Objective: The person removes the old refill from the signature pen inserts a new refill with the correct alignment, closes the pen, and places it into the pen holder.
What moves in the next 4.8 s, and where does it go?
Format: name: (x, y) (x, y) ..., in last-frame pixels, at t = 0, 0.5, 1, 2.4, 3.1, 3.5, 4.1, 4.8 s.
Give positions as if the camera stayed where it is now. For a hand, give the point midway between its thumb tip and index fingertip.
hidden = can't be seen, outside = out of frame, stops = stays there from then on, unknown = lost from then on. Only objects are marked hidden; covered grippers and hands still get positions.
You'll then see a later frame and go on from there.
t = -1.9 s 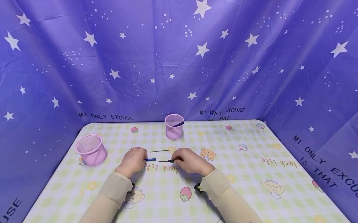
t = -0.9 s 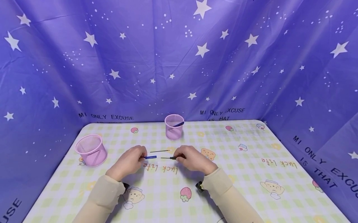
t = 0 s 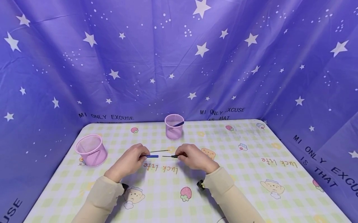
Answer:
blue pen barrel: (150, 156) (153, 157) (156, 159) (160, 161) stops
left hand: (151, 157) (154, 158) (156, 160) (161, 162) stops

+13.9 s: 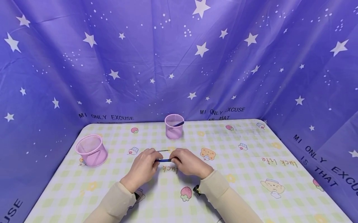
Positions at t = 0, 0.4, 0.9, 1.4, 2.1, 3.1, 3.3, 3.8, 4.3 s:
left hand: (164, 161) (165, 161) (164, 162) (164, 163) (162, 164) (163, 162) (163, 162) (160, 161) (157, 161)

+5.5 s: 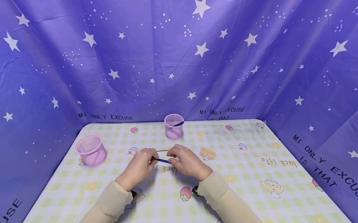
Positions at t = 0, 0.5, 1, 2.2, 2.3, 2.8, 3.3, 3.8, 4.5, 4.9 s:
blue pen barrel: (161, 160) (163, 161) (164, 161) (165, 160) (165, 159) (167, 157) (171, 150) (174, 146) (179, 141) (180, 141)
left hand: (161, 161) (165, 163) (166, 163) (167, 162) (167, 161) (166, 157) (164, 151) (166, 146) (168, 140) (170, 137)
right hand: (173, 158) (171, 160) (170, 162) (171, 162) (172, 161) (174, 159) (176, 154) (181, 150) (185, 145) (186, 144)

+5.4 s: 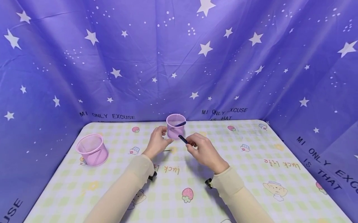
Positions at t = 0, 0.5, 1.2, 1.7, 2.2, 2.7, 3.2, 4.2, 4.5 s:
blue pen barrel: (185, 140) (186, 139) (187, 137) (188, 135) (190, 134) (189, 132) (195, 129) (195, 125) (196, 121)
black pen tip section with refill: hidden hidden hidden hidden hidden hidden (192, 141) (189, 134) (189, 132)
left hand: (174, 135) (176, 131) (176, 127) (177, 128) (178, 127) stops
right hand: (191, 145) (192, 144) (193, 142) (194, 140) (195, 139) (195, 137) (200, 131) (200, 125) (201, 122)

